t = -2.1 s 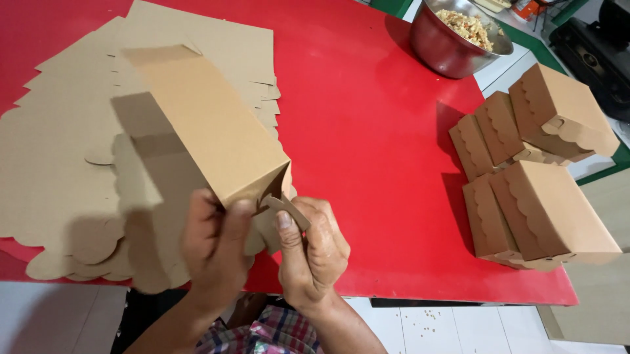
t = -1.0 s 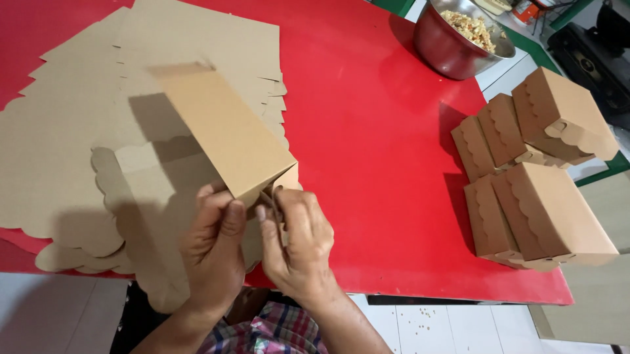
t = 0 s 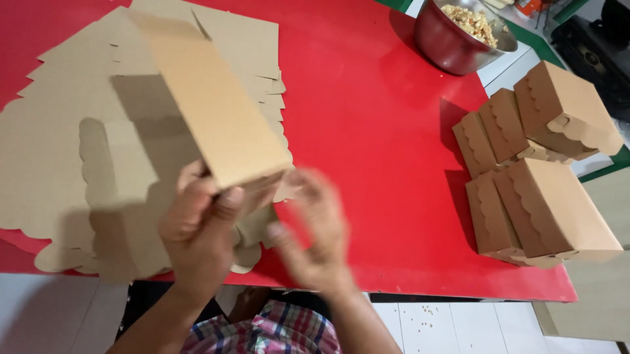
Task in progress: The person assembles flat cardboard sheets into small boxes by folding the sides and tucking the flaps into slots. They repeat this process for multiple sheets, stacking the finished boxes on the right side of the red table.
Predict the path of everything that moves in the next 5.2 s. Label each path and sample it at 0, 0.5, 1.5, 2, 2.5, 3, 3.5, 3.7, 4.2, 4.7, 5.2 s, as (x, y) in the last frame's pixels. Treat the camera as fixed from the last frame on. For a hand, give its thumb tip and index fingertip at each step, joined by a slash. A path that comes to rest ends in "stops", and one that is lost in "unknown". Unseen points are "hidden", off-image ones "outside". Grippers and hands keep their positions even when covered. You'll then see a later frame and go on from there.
brown cardboard box blank with scalloped lid: (212, 138) (293, 91) (228, 111) (267, 137) (263, 139) (280, 123) (284, 139) (284, 135) (283, 135) (279, 128) (277, 125)
left hand: (237, 191)/(241, 195) (292, 214)/(286, 223) (290, 204)/(273, 172) (320, 222)/(312, 252) (325, 201)/(311, 202) (333, 196)/(335, 173) (335, 205)/(345, 217) (360, 249)/(360, 216) (336, 214)/(337, 237) (334, 217)/(335, 240) (326, 217)/(326, 235)
right hand: (276, 225)/(277, 195) (369, 179)/(456, 114) (294, 238)/(323, 187) (370, 171)/(394, 157) (343, 196)/(334, 176) (320, 207)/(354, 160) (368, 190)/(368, 173) (375, 184)/(382, 186) (367, 206)/(374, 215) (362, 204)/(365, 217) (351, 203)/(358, 213)

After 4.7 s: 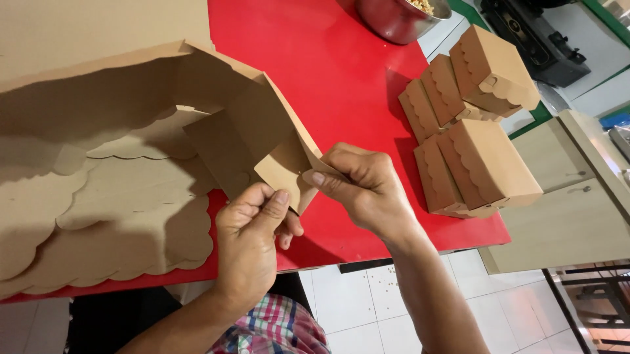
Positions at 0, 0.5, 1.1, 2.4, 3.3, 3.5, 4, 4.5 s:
brown cardboard box blank with scalloped lid: (212, 103) (209, 100) (163, 108) (181, 75) (166, 70) (166, 72) (172, 72) (181, 77)
left hand: (285, 193)/(289, 217) (278, 195)/(280, 213) (265, 197)/(256, 186) (197, 169)/(202, 162) (213, 174)/(201, 211) (212, 175)/(201, 210) (208, 166)/(212, 188) (230, 167)/(231, 187)
right hand: (312, 177)/(317, 189) (300, 177)/(308, 186) (287, 192)/(294, 209) (247, 171)/(267, 189) (249, 169)/(270, 167) (238, 170)/(266, 168) (248, 148)/(281, 172) (258, 152)/(273, 175)

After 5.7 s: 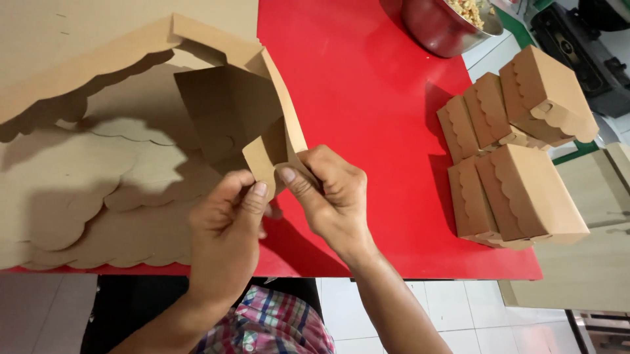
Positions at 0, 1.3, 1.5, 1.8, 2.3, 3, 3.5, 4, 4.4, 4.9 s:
brown cardboard box blank with scalloped lid: (217, 88) (182, 98) (190, 94) (186, 100) (186, 91) (194, 106) (201, 110) (203, 141) (208, 157) (197, 160)
left hand: (264, 184)/(268, 197) (248, 174)/(240, 201) (253, 170)/(253, 189) (248, 167)/(249, 183) (242, 163)/(261, 150) (193, 151)/(242, 188) (208, 105)/(188, 130) (251, 160)/(219, 139) (274, 171)/(265, 159) (278, 175)/(274, 152)
right hand: (283, 171)/(296, 187) (285, 170)/(299, 195) (283, 174)/(302, 197) (282, 177)/(305, 202) (272, 189)/(271, 176) (250, 190)/(287, 119) (287, 200)/(312, 137) (303, 177)/(317, 146) (309, 175)/(321, 160) (312, 179)/(309, 170)

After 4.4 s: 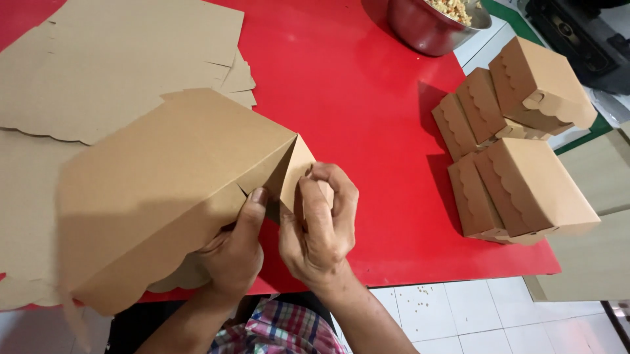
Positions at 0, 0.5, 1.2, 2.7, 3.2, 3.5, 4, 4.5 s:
brown cardboard box blank with scalloped lid: (192, 187) (181, 192) (168, 183) (301, 135) (321, 159) (318, 186) (330, 202) (331, 215)
left hand: (260, 192)/(250, 182) (264, 196)/(259, 174) (253, 195)/(264, 173) (295, 167)/(362, 138) (354, 228)/(373, 153) (369, 194)/(370, 159) (388, 227)/(387, 243) (383, 207)/(381, 217)
right hand: (292, 194)/(301, 179) (293, 199)/(290, 190) (278, 202)/(280, 198) (294, 73)/(364, 7) (369, 203)/(389, 134) (356, 180)/(359, 146) (393, 138)/(397, 142) (410, 177)/(408, 172)

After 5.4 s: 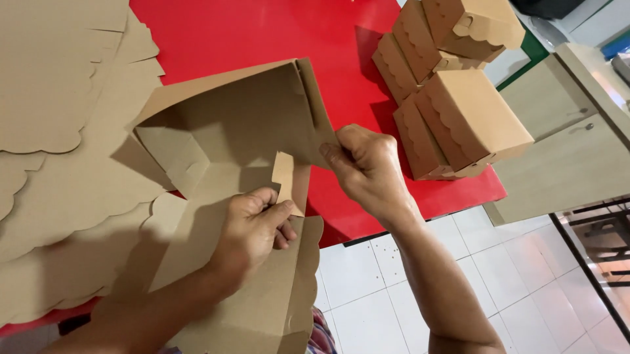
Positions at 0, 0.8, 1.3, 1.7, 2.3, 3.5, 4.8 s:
brown cardboard box blank with scalloped lid: (241, 182) (202, 174) (216, 162) (219, 170) (249, 176) (227, 191) (145, 203)
left hand: (288, 205)/(285, 220) (257, 186)/(259, 204) (265, 197)/(238, 154) (277, 211)/(262, 157) (306, 197)/(292, 155) (302, 227)/(289, 227) (225, 224)/(230, 230)
right hand: (326, 149)/(344, 166) (282, 181)/(282, 182) (286, 186)/(278, 176) (264, 181)/(274, 152) (320, 136)/(330, 154) (269, 174)/(279, 190) (235, 200)/(233, 201)

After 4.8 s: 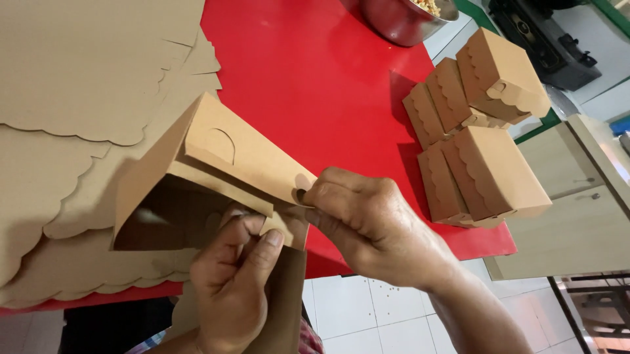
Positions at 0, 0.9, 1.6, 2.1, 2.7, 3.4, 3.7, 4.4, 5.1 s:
brown cardboard box blank with scalloped lid: (222, 202) (193, 198) (179, 192) (181, 174) (230, 171) (243, 170) (231, 171) (284, 130) (280, 224)
left hand: (278, 233)/(281, 239) (268, 233)/(267, 234) (253, 216)/(240, 232) (227, 189)/(223, 209) (177, 134)/(185, 126) (182, 218)/(170, 203) (163, 204)/(154, 242) (247, 213)/(270, 213) (268, 164)/(277, 155)
right hand: (307, 212)/(302, 212) (277, 214)/(283, 220) (289, 210)/(261, 192) (261, 237)/(249, 192) (302, 206)/(293, 168) (302, 198)/(300, 171) (291, 190)/(295, 165) (356, 174)/(352, 159) (315, 118)/(321, 75)

